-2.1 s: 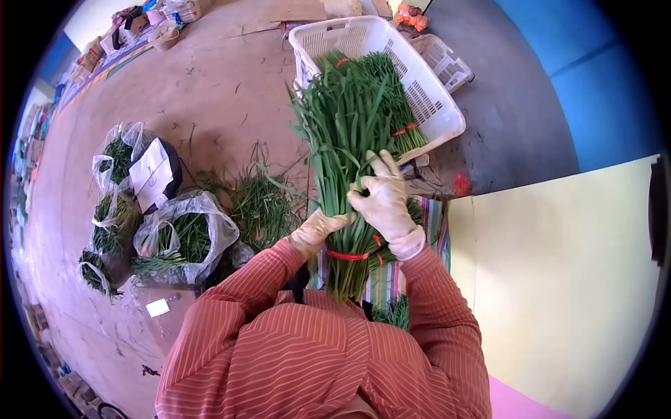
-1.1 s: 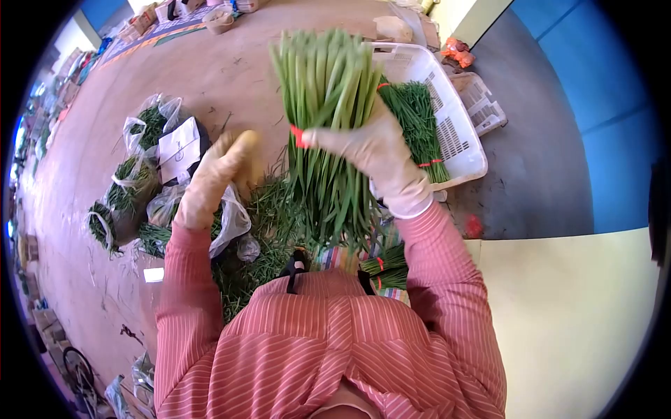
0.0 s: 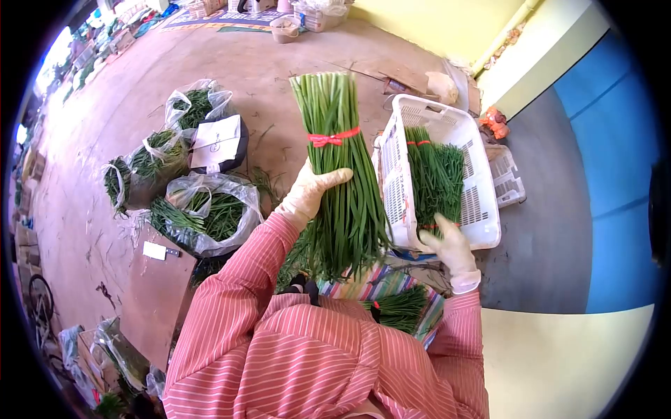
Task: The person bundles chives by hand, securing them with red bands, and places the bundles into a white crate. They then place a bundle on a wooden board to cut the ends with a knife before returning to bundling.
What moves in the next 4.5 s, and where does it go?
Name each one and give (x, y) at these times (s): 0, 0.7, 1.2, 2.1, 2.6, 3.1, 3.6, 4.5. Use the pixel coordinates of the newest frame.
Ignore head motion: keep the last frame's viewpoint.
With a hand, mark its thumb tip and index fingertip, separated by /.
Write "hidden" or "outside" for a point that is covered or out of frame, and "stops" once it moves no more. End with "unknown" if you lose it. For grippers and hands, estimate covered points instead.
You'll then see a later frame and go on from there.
chive bundle with red band: (341, 183) (396, 205) (391, 181) (374, 160) (359, 177) (321, 188) (370, 200) (399, 184)
left hand: (348, 172)/(342, 151) (402, 238)/(388, 155) (416, 186)/(417, 130) (396, 161)/(380, 104) (334, 186)/(370, 213) (266, 181)/(281, 171) (385, 183)/(401, 145) (418, 162)/(425, 136)
right hand: (423, 236)/(442, 213) (400, 186)/(449, 117) (408, 159)/(444, 152) (414, 146)/(425, 155) (378, 144)/(373, 156) (395, 202)/(404, 215) (410, 166)/(429, 169) (453, 165)/(453, 156)

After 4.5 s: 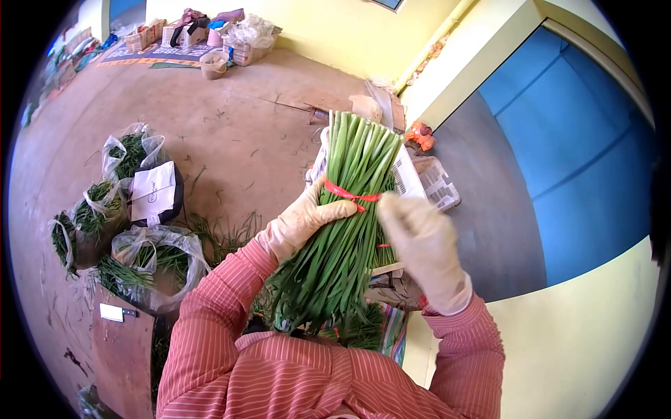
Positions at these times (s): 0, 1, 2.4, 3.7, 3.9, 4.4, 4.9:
chive bundle with red band: (341, 228) (345, 210) (272, 231) (307, 182) (327, 159) (392, 162) (398, 190)
left hand: (356, 207)/(358, 177) (334, 188)/(321, 141) (270, 220)/(279, 210) (287, 150)/(299, 156) (305, 126)/(311, 132) (403, 159)/(402, 157) (384, 191)/(381, 195)
right hand: (388, 204)/(387, 195) (333, 232)/(356, 187) (267, 249)/(284, 210) (365, 262)/(370, 250) (415, 249)/(415, 248) (389, 148)/(418, 125) (384, 180)/(401, 166)

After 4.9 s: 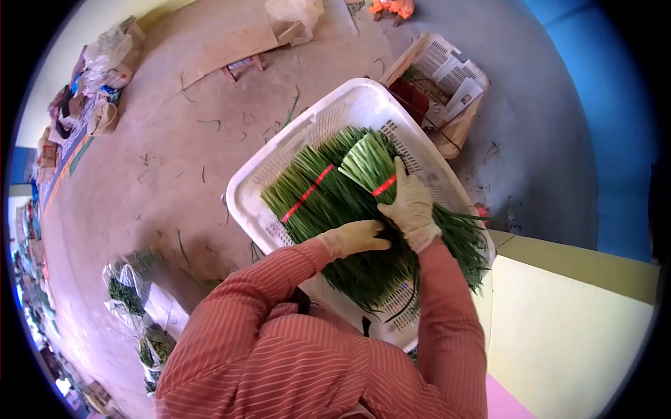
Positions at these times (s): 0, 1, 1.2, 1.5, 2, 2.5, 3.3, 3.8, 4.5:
chive bundle with red band: (411, 209) (373, 193) (372, 196) (372, 196) (368, 195) (367, 200) (392, 202) stops
left hand: (387, 245)/(384, 229) (329, 139)/(325, 169) (327, 136)/(324, 166) (326, 135)/(326, 161) (353, 149)/(353, 146) (352, 145)/(341, 142) (446, 314)/(443, 289) (439, 294)/(443, 261) (402, 331)/(404, 318)
right hand: (380, 208)/(401, 157) (342, 185)/(353, 146) (341, 185)/(352, 146) (342, 183)/(351, 145) (345, 181)/(359, 155) (352, 184)/(379, 163) (413, 375)/(413, 371) (395, 387)/(397, 386) (370, 380)/(377, 383)

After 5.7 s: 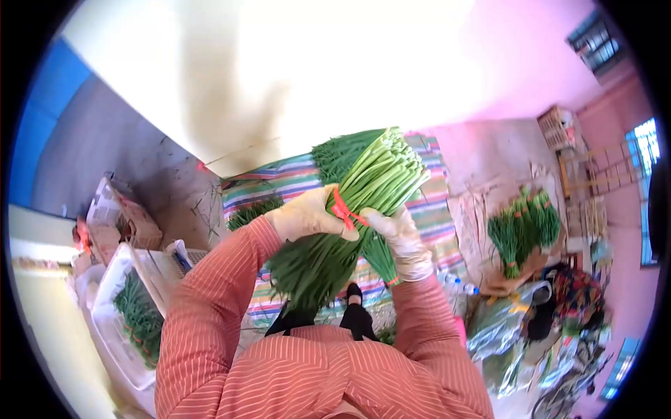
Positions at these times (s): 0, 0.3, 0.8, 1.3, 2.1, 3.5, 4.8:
chive bundle with red band: (333, 233) (325, 241) (261, 244) (227, 269) (206, 381) outside outside
left hand: (354, 238)/(360, 195) (330, 254)/(326, 194) (226, 290)/(216, 224) (204, 286)/(160, 229) (211, 391)/(237, 360) outside outside
right hand: (365, 213)/(367, 180) (314, 200)/(308, 159) (191, 209)/(177, 112) (181, 274)/(188, 269) outside outside outside

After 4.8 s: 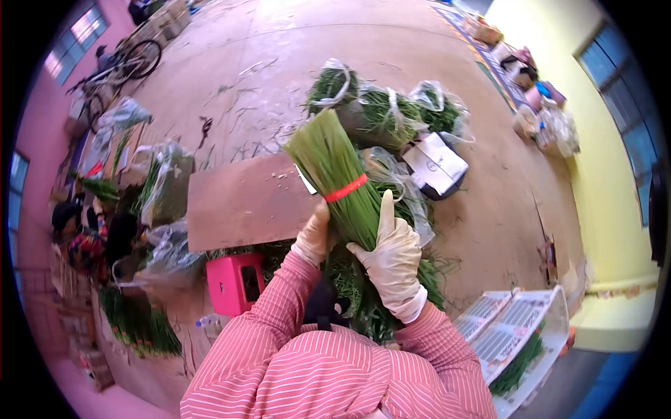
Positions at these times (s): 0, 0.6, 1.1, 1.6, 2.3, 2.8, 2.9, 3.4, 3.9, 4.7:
chive bundle with red band: (362, 220) (288, 229) (242, 205) (252, 197) (256, 201) (255, 200) (256, 198) (254, 199) (253, 204) (251, 205)
cleaver with dark handle: (308, 182) (308, 182) (313, 179) (303, 181) (288, 198) (296, 200) (308, 200) (317, 201) (288, 199) (287, 203)
left hand: (317, 208)/(360, 182) (267, 207)/(277, 191) (265, 213)/(266, 183) (274, 209)/(272, 179) (288, 187)/(281, 196) (283, 209)/(281, 182) (277, 201)/(275, 176) (271, 208)/(271, 181) (284, 211)/(280, 185) (283, 212)/(280, 192)
right hand: (352, 253)/(390, 194) (320, 256)/(333, 216) (325, 203)/(334, 193) (319, 195)/(319, 190) (294, 217)/(301, 214) (298, 215)/(298, 222) (305, 215)/(304, 223) (311, 216)/(309, 223) (294, 217)/(299, 213) (293, 225)/(298, 220)

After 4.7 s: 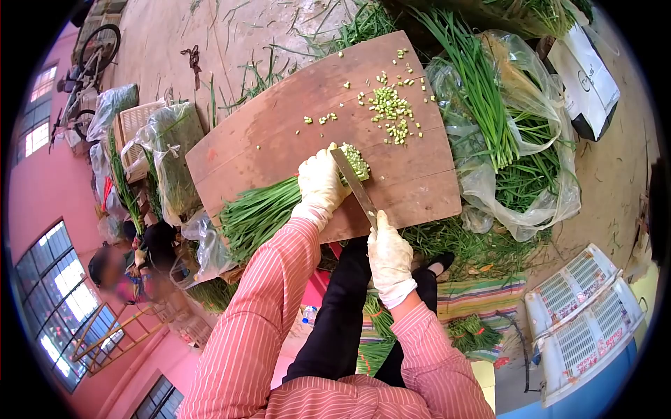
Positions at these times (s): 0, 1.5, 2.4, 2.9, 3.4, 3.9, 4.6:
chive bundle with red band: (285, 199) (289, 194) (291, 198) (296, 202) (539, 401) outside outside
cleaver with dark handle: (353, 183) (370, 171) (357, 168) (364, 139) stops
left hand: (349, 189)/(332, 148) (349, 186)/(332, 144) (348, 185)/(331, 145) (346, 204)/(330, 155) (488, 388)/(571, 262) outside unknown
right hand: (373, 231)/(381, 215) (379, 206)/(385, 201) (370, 212)/(377, 206) (364, 209)/(406, 164) (572, 395)/(633, 316) outside/(576, 394) unknown

